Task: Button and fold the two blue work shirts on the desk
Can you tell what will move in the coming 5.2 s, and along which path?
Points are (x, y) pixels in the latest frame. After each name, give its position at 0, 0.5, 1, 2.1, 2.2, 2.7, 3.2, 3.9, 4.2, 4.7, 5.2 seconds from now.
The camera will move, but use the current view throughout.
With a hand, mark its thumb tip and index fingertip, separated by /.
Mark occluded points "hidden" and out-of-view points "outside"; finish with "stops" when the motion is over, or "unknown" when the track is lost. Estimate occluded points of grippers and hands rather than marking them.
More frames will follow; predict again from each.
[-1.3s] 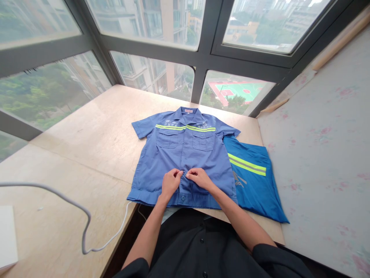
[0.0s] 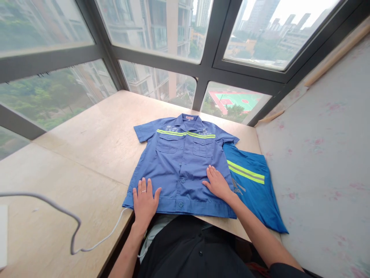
left hand: (158, 189)/(149, 180) (155, 187)/(146, 179) (178, 175)/(177, 168) (181, 167)/(181, 162) (181, 167)/(181, 163) (178, 164)/(179, 165) (181, 160)/(182, 162) (182, 160)/(185, 162) (182, 161)/(182, 159) (183, 159)/(182, 161) (181, 166)/(183, 162)
right hand: (204, 181)/(207, 169) (203, 181)/(206, 169) (203, 180)/(206, 168) (198, 166)/(197, 160) (192, 163)/(187, 156) (186, 163)/(182, 164) (186, 161)/(183, 161) (187, 161)/(181, 159) (188, 161)/(181, 159) (187, 162)/(182, 161) (187, 162)/(182, 162)

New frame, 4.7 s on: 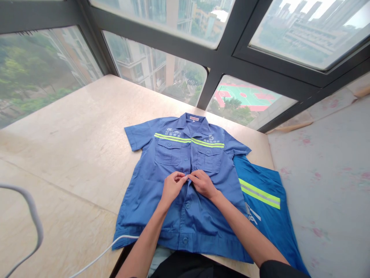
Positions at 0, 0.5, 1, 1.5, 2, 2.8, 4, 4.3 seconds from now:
left hand: (188, 177)/(186, 177) (185, 184)/(187, 178) (185, 183)/(187, 180) (185, 180)/(185, 176) (184, 181)/(184, 175) (189, 203)/(183, 184) (187, 158)/(187, 159) (186, 157)/(188, 158)
right hand: (193, 179)/(185, 177) (192, 179)/(186, 178) (193, 177)/(187, 180) (193, 177)/(191, 176) (189, 179)/(190, 182) (200, 193)/(202, 177) (192, 159)/(188, 160) (190, 160)/(188, 161)

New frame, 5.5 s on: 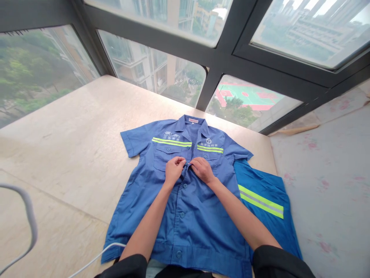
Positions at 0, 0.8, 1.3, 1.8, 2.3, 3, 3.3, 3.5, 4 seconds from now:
left hand: (186, 161)/(186, 161) (190, 166)/(187, 160) (184, 168)/(187, 163) (184, 168)/(187, 164) (184, 164)/(183, 159) (184, 169)/(182, 160) (183, 172)/(176, 158) (175, 170)/(167, 157) (140, 154)/(136, 150)
right hand: (192, 164)/(189, 165) (190, 163)/(186, 162) (190, 163)/(186, 164) (190, 162)/(186, 164) (188, 166)/(187, 164) (188, 166)/(186, 162) (197, 168)/(200, 156) (200, 167)/(203, 155) (202, 166)/(203, 155)

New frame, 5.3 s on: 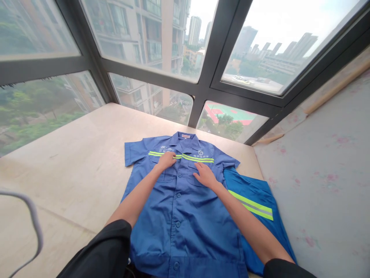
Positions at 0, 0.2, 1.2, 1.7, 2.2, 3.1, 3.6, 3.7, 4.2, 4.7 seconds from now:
light blue collared work shirt with chest pockets: (179, 195) (179, 195) (179, 182) stops
left hand: (175, 160)/(176, 156) (179, 159)/(178, 158) (181, 157)/(181, 158) (183, 155)/(181, 156) (183, 155)/(181, 156) (183, 155)/(182, 155) (185, 159)/(183, 156) (183, 159)/(183, 156) stops
right hand: (194, 173)/(194, 164) (192, 164)/(189, 157) (185, 158)/(183, 159) (186, 156)/(183, 156) (186, 156)/(182, 155) (186, 156)/(181, 154) (186, 156)/(182, 156) (186, 157)/(182, 156) (187, 156)/(182, 157) (187, 157)/(184, 158)

